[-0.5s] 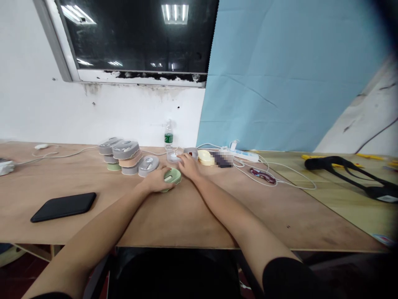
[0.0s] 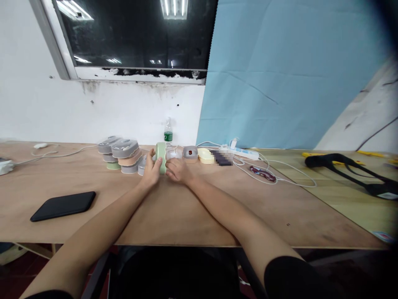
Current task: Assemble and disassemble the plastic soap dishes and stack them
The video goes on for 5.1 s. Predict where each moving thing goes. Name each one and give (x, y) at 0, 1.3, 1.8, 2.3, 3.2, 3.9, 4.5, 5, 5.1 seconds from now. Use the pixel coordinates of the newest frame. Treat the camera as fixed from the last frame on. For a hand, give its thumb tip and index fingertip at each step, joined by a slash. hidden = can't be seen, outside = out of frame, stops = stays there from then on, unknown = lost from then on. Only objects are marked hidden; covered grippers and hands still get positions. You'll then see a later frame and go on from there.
green soap dish body: (161, 158) hidden (161, 159) (159, 158) (188, 152) stops
grey soap dish body: (142, 165) (142, 165) (142, 165) (142, 165) (161, 166) (166, 169) (165, 176) (168, 168) (168, 168)
cream soap dish tray: (166, 158) (211, 143) (204, 152) stops
clear plastic lid: (143, 161) hidden hidden hidden (161, 162) (166, 165) (166, 152) (173, 153) (173, 154)
right hand: (166, 172)/(165, 167) (212, 151)/(212, 151) (208, 154)/(208, 153) (165, 174)/(161, 168) (191, 156)/(188, 150) (182, 161)/(179, 154) (167, 171)/(163, 167) (179, 156)/(174, 150) (181, 157)/(176, 150)

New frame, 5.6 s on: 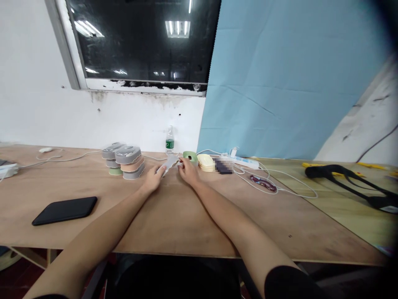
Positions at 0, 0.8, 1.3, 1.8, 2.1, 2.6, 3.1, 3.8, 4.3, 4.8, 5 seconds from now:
grey soap dish body: (169, 164) (160, 160) (162, 160) (163, 160) (165, 161) (165, 160) (207, 144) (184, 147) (163, 153) (166, 154) (166, 155)
cream soap dish tray: hidden (196, 150) (185, 156) (190, 155) (190, 155) (190, 155) (190, 155) (190, 155) (190, 155) (190, 156) (197, 151)
left hand: (165, 166)/(166, 169) (155, 160)/(161, 168) (157, 161)/(162, 169) (158, 162)/(163, 169) (159, 163)/(164, 169) (163, 168)/(169, 164) (174, 179)/(173, 165) (165, 172)/(165, 158) (165, 170)/(164, 168) stops
right hand: (180, 166)/(178, 158) (201, 161)/(207, 155) (191, 162)/(191, 158) (194, 160)/(192, 157) (192, 161)/(192, 156) (164, 179)/(165, 175) (204, 157)/(203, 153) (188, 162)/(185, 159) (189, 161)/(187, 155) (194, 161)/(192, 160) (200, 158)/(198, 157)

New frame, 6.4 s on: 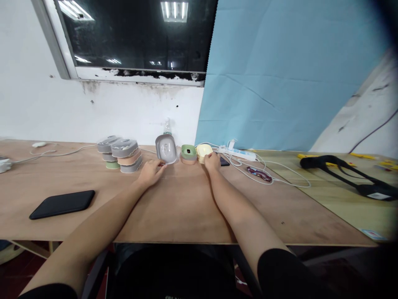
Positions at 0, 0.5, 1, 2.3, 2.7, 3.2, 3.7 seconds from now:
grey soap dish body: (166, 149) (166, 149) (164, 150) (188, 149) stops
grey soap dish body: (124, 148) (124, 148) (124, 148) (125, 148) (140, 150) (162, 169) (159, 175)
cream soap dish tray: hidden hidden hidden hidden hidden (163, 176) (158, 185)
clear plastic lid: (124, 145) (124, 145) (124, 145) (125, 144) (140, 146) (162, 165) (160, 163)
left hand: (166, 166)/(166, 165) (166, 166)/(166, 165) (164, 165)/(164, 164) (132, 151)/(114, 144) (144, 155)/(132, 145) (159, 168)/(157, 160) (155, 159)/(154, 158)
right hand: (208, 156)/(208, 156) (206, 152)/(207, 149) (171, 165)/(169, 153) (191, 154)/(193, 149) (188, 154)/(190, 147) (171, 171)/(170, 161) (169, 172)/(168, 158)

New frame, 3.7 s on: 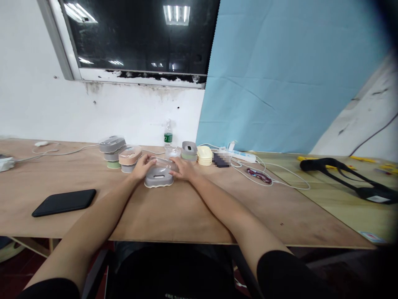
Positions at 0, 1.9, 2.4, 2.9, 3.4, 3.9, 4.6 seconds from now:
grey soap dish body: (159, 175) (163, 168) (154, 161) (153, 160) (165, 164) (163, 164) (159, 163)
cream soap dish tray: (159, 185) hidden (158, 161) (189, 140) (204, 149) (202, 150) (205, 150)
clear plastic lid: (160, 163) (173, 153) stops
left hand: (156, 160)/(155, 158) (166, 172)/(162, 157) unknown
right hand: (169, 172)/(169, 158) (176, 162)/(174, 154) (159, 176)/(160, 175) (192, 151)/(189, 151) (202, 156)/(202, 156) (201, 154)/(202, 146) (160, 181)/(160, 176)

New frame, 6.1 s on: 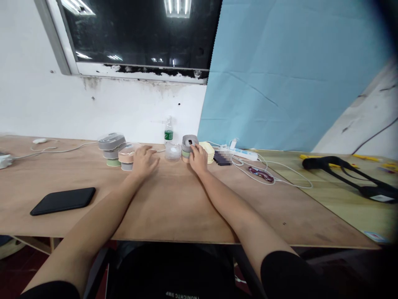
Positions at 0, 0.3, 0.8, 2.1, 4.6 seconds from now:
peach soap dish body: (127, 154) (131, 152) (148, 155) (158, 169) (165, 154)
clear plastic lid: (127, 149) (132, 149) (149, 152) (157, 144) (173, 149)
left hand: (158, 159)/(156, 152) (141, 152)/(133, 146) (156, 163)/(153, 158) (150, 150)/(155, 147) (158, 155)/(161, 161)
right hand: (192, 153)/(190, 145) (190, 154)/(189, 147) (185, 155)/(182, 152) (162, 164)/(158, 162) (216, 151)/(220, 148)

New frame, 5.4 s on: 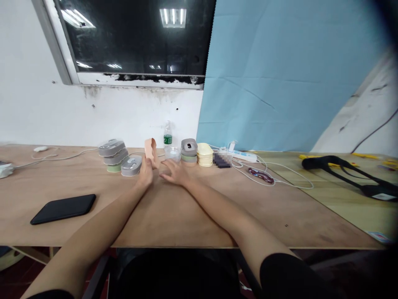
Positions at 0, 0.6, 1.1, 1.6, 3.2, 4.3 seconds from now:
peach soap dish body: (151, 151) (193, 137) (188, 143) stops
grey soap dish body: (131, 165) (128, 168) (136, 165) (158, 168) (154, 175) (152, 179)
clear plastic lid: (131, 162) (129, 163) (137, 161) (159, 165) (140, 153) (171, 153)
left hand: (148, 159)/(154, 157) (154, 164)/(147, 157) (155, 170)/(148, 164) (165, 175)/(159, 162) (139, 153)/(138, 152) (165, 167)/(164, 163)
right hand: (161, 174)/(161, 164) (194, 151)/(191, 147) (193, 152)/(189, 147) (193, 153)/(192, 146) (163, 181)/(162, 181) (176, 159)/(175, 151)

